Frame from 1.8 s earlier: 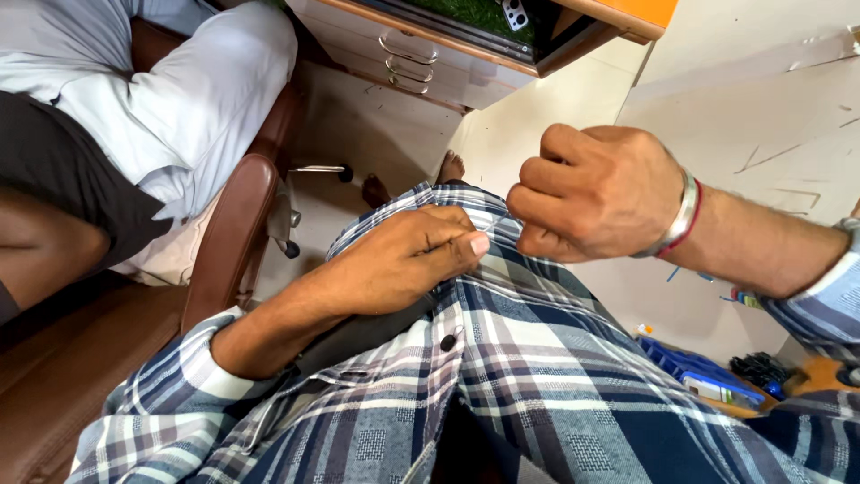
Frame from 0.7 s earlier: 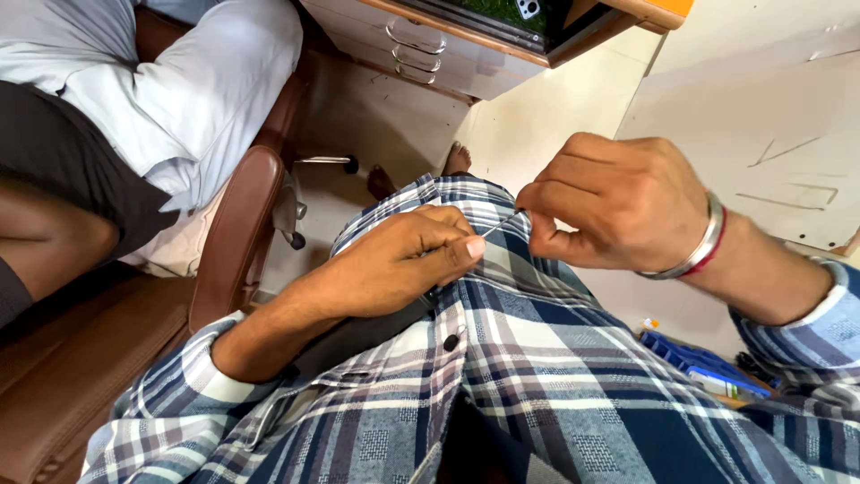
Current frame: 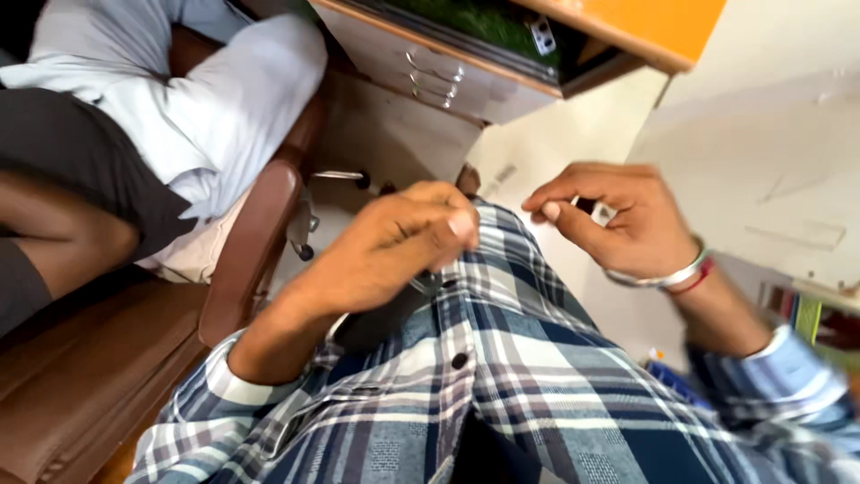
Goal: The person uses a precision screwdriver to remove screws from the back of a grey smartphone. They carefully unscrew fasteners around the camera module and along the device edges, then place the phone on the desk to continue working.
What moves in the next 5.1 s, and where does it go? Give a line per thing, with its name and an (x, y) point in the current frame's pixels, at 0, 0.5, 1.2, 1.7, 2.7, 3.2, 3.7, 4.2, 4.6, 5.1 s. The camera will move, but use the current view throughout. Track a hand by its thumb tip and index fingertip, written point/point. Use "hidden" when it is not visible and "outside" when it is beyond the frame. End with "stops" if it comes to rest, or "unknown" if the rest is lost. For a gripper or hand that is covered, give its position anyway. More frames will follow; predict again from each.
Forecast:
grey smartphone back panel: (374, 323) hidden hidden (361, 256) (374, 231) stops
black electric precision screwdriver: (422, 286) (342, 237) (357, 243) (454, 234) (478, 235) (476, 239) (477, 242) (475, 238) stops
left hand: (460, 220)/(447, 261) (315, 143)/(351, 212) (333, 150)/(369, 217) (309, 122)/(400, 170) (286, 132)/(406, 120) (287, 134)/(405, 121) (283, 141)/(412, 129) stops
right hand: (558, 208)/(541, 206) (537, 210)/(502, 207) (512, 196)/(481, 210) (431, 253)/(432, 198) (473, 237)/(464, 213) (475, 249)/(462, 216) (472, 248)/(463, 216) (471, 246)/(461, 222) (466, 247)/(462, 223) (462, 244)/(458, 214)

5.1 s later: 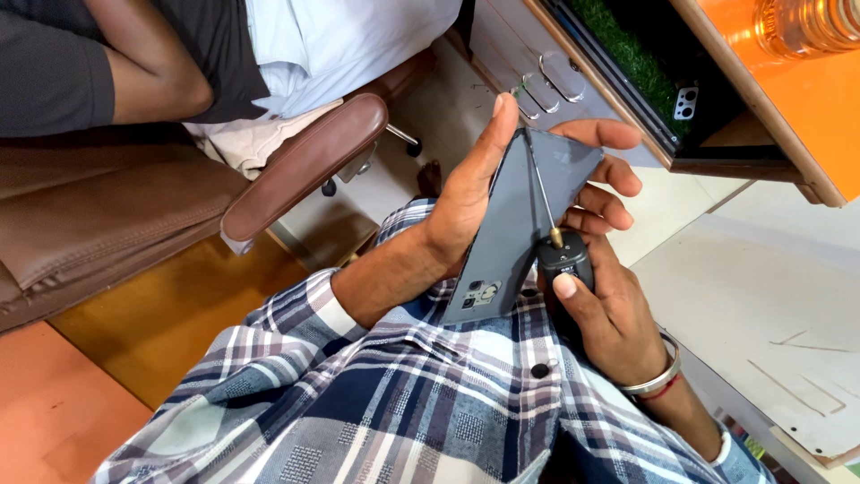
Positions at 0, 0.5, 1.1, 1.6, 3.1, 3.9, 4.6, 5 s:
left hand: (489, 98)/(611, 155) (487, 97)/(607, 154) (484, 98)/(607, 154) (489, 98)/(611, 151) (478, 99)/(594, 143) (483, 98)/(598, 145) (494, 98)/(598, 145) (510, 88)/(611, 135)
right hand: (565, 274)/(558, 242) (563, 274)/(555, 246) (561, 273)/(557, 243) (563, 271)/(558, 239) (555, 265)/(553, 236) (564, 273)/(549, 243) (568, 282)/(543, 234) (580, 274)/(543, 226)

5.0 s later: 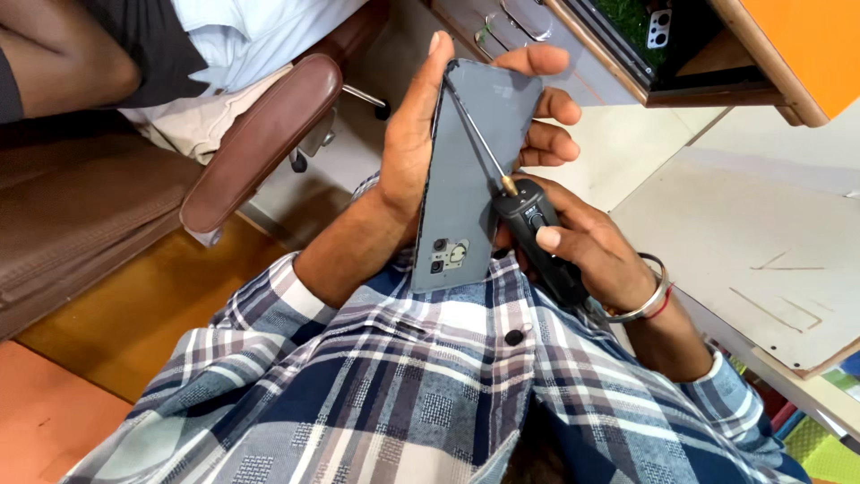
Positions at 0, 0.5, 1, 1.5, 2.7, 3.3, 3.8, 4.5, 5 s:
black electric precision screwdriver: (529, 226) (533, 219) (531, 223) (538, 217) (538, 215) (538, 216) (538, 216) (543, 211) (549, 208)
left hand: (430, 38)/(554, 74) (407, 34)/(547, 66) (416, 34)/(544, 69) (431, 34)/(555, 68) (434, 31)/(554, 64) (433, 32)/(553, 65) (432, 34)/(551, 65) (452, 42)/(555, 79) (455, 39)/(544, 94)
right hand: (548, 233)/(509, 187) (545, 223)/(512, 185) (562, 233)/(503, 187) (565, 220)/(513, 189) (565, 213)/(513, 191) (565, 215)/(513, 188) (564, 212)/(511, 183) (556, 195)/(523, 198) (560, 195)/(528, 185)

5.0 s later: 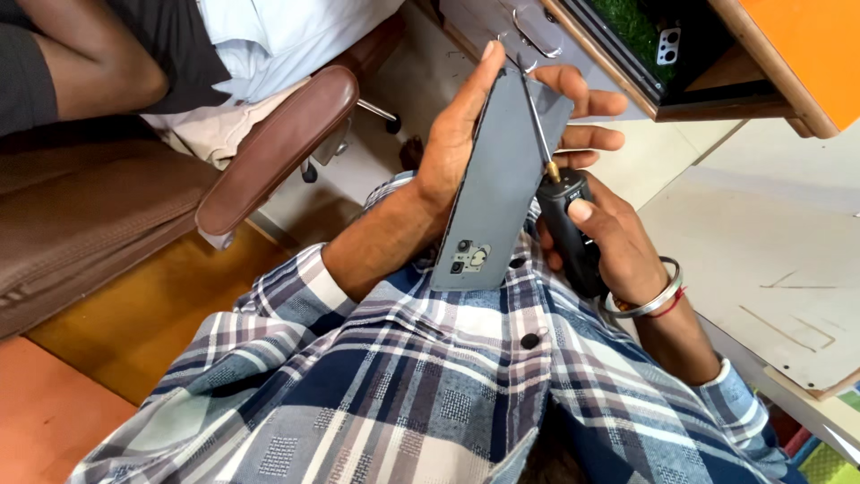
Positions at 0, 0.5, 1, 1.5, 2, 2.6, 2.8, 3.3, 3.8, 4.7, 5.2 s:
grey smartphone back panel: (497, 180) (494, 182) (494, 184) (489, 188) (491, 186) (491, 187) (489, 188) (484, 188) (480, 186) (479, 188) (476, 192)
black electric precision screwdriver: (567, 215) (564, 221) (570, 222) (569, 221) (571, 218) (573, 215) (572, 216) (572, 214) (572, 209) (572, 199) (571, 195)
left hand: (482, 49)/(569, 102) (467, 49)/(562, 99) (476, 52)/(562, 107) (464, 50)/(559, 116) (462, 50)/(561, 119) (462, 50)/(553, 124) (462, 47)/(558, 125) (454, 54)/(557, 124) (446, 52)/(543, 122) (443, 47)/(510, 135) (446, 54)/(512, 137)
right hand: (579, 202)/(545, 192) (565, 209)/(549, 215) (574, 211)/(556, 219) (573, 214)/(555, 210) (573, 213)/(559, 207) (577, 208)/(561, 205) (576, 210)/(559, 213) (578, 208)/(557, 209) (575, 209)/(560, 199) (570, 202)/(563, 171) (573, 197)/(561, 171)

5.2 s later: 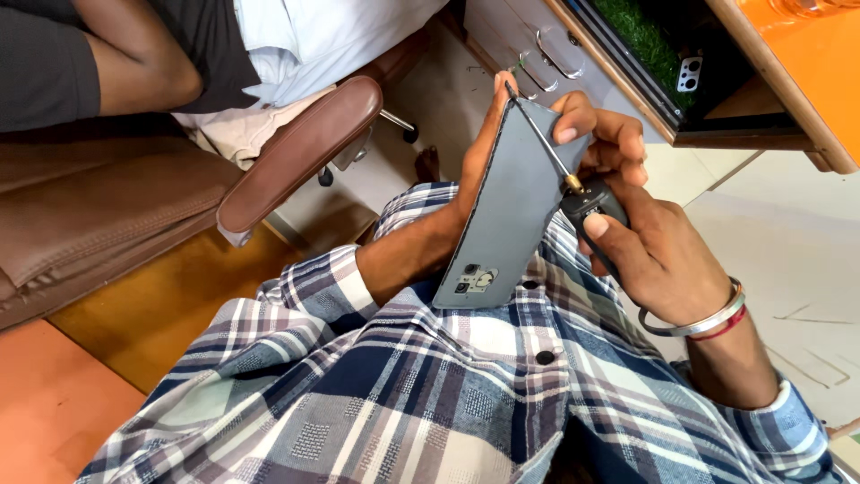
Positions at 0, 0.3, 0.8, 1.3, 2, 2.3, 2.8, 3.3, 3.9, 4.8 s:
grey smartphone back panel: (508, 204) (507, 206) (505, 205) (504, 206) (497, 212) stops
black electric precision screwdriver: (594, 215) (593, 213) (596, 204) (593, 208) (574, 234) (574, 231) (575, 228) (578, 229) stops
left hand: (493, 72)/(549, 155) (496, 78)/(549, 162) (493, 75)/(543, 162) (485, 71)/(531, 160) (485, 17)/(492, 123) (510, 23)/(493, 122) (523, 34)/(502, 131) (526, 34)/(504, 129) (520, 28)/(501, 129) (521, 24)/(499, 125)
right hand: (597, 217)/(583, 192) (594, 214)/(590, 201) (597, 208)/(596, 208) (591, 216)/(591, 186) (570, 241)/(568, 227) (571, 238)/(572, 224) (568, 234)/(575, 209) (569, 235)/(585, 208) (575, 249)/(585, 221) (575, 243)/(586, 210)

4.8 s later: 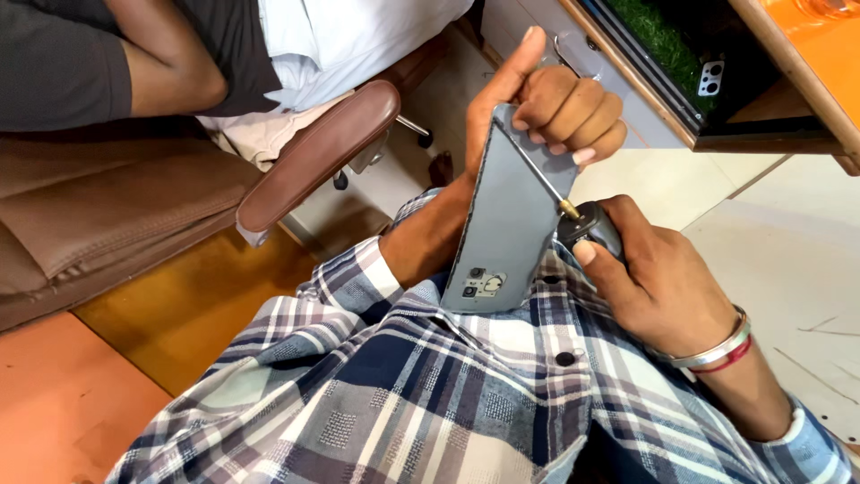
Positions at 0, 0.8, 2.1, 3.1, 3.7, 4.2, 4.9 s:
grey smartphone back panel: (509, 211) (509, 209) (505, 207) (505, 206) (498, 205) (485, 103) (506, 171)
black electric precision screwdriver: (590, 234) (599, 223) (601, 218) (598, 206) (596, 215) (619, 184) (666, 127)
left hand: (534, 27)/(511, 126) (552, 26)/(519, 126) (543, 29)/(511, 126) (558, 38)/(518, 128) (524, 20)/(500, 119) outside (519, 157)/(592, 100)
right hand: (584, 245)/(595, 212) (592, 235)/(608, 206) (589, 230)/(609, 201) (589, 226)/(612, 188) (587, 233)/(604, 205) (563, 202)/(587, 157) (635, 143)/(643, 111)

